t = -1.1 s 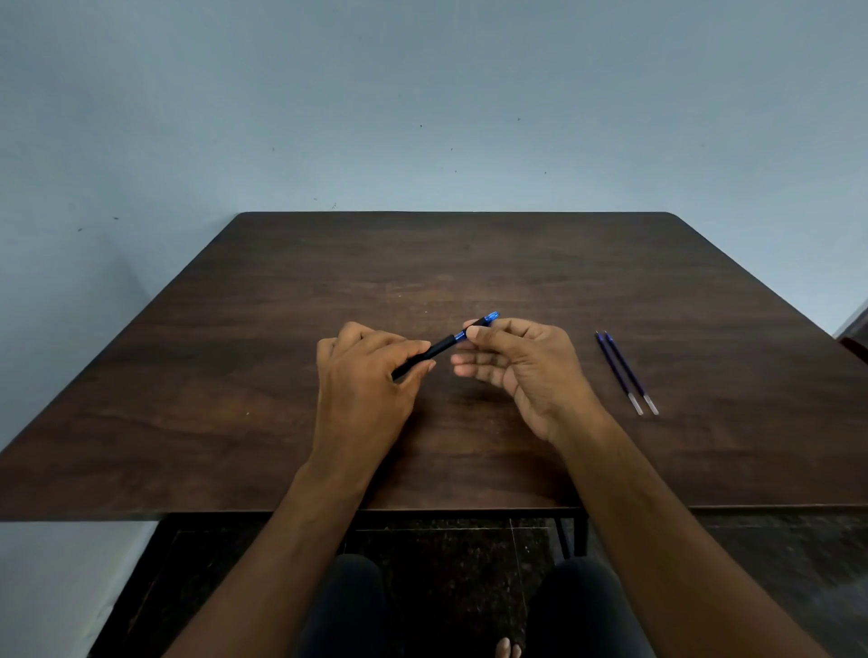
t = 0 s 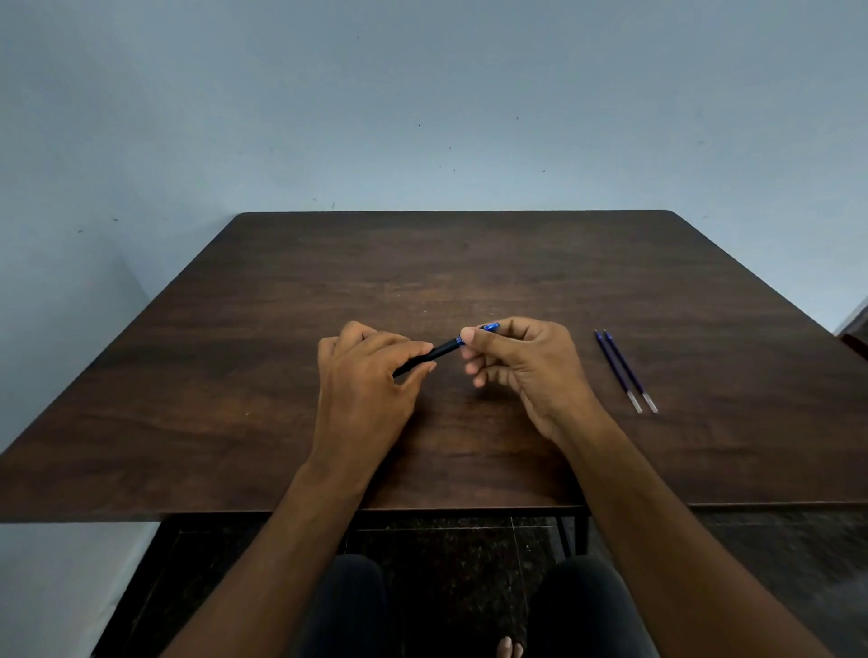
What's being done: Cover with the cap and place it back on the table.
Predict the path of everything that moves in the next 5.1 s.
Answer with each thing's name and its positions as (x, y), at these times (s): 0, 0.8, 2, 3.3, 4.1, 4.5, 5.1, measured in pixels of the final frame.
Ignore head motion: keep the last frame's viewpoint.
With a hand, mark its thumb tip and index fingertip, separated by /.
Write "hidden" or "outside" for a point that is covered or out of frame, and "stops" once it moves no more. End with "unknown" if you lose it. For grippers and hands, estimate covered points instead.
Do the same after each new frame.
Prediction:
dark blue pen cap: hidden hidden hidden hidden hidden (484, 360) (489, 338)
right hand: (465, 335)/(467, 341) (468, 333)/(473, 334) (470, 342)/(470, 332) (472, 335)/(474, 342) (469, 335)/(472, 351) (484, 332)/(488, 328) (489, 347)/(482, 349)

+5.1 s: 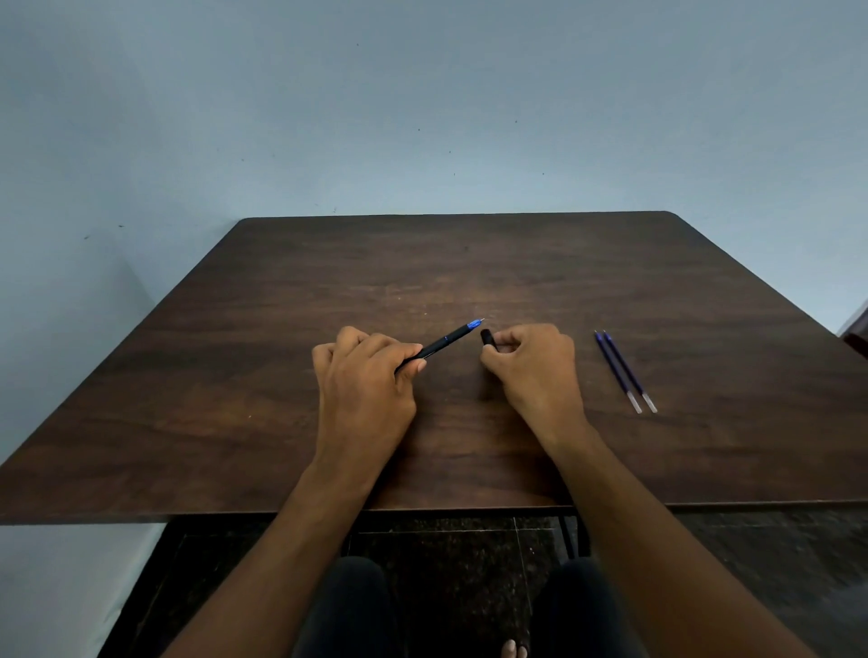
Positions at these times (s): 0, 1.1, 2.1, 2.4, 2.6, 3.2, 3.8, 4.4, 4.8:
black pen with blue tip: (431, 349) (437, 350) (438, 353) (435, 353) (434, 352) (438, 346) (436, 349) (434, 349) (410, 357)
dark blue pen cap: (488, 339) (509, 317) (480, 329) (473, 332) (470, 332) (473, 328) (469, 332) (463, 319) (429, 317)
capped black pen: hidden hidden hidden hidden hidden (347, 346) (347, 346) (347, 346) (350, 366)
left hand: (420, 363)/(417, 353) (420, 364)/(417, 352) (427, 366)/(425, 356) (412, 360)/(417, 355) (405, 360)/(412, 364) (412, 355)/(417, 352) (408, 361)/(415, 356) (428, 355)/(424, 355) (394, 331)/(390, 355)
right hand: (489, 349)/(482, 350) (508, 320)/(505, 314) (474, 336)/(469, 337) (466, 340)/(460, 342) (461, 338)/(455, 342) (465, 334)/(456, 338) (462, 336)/(453, 342) (449, 333)/(448, 336) (425, 331)/(419, 333)

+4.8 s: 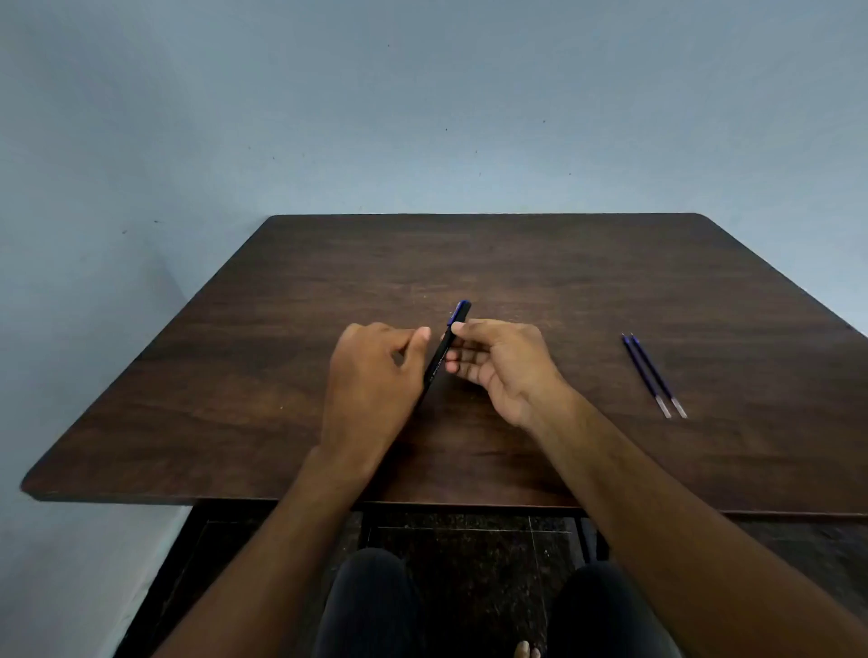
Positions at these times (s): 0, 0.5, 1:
black pen with blue tip: (438, 355) (419, 383) (408, 388)
dark blue pen cap: (458, 316) (409, 345) (401, 347)
capped black pen: (380, 363) (382, 384) (389, 387)
left hand: (423, 329)/(419, 352) (378, 345)/(369, 351) (394, 351)/(388, 351)
right hand: (453, 330)/(447, 332) (408, 348)/(415, 355) (411, 352)/(420, 356)

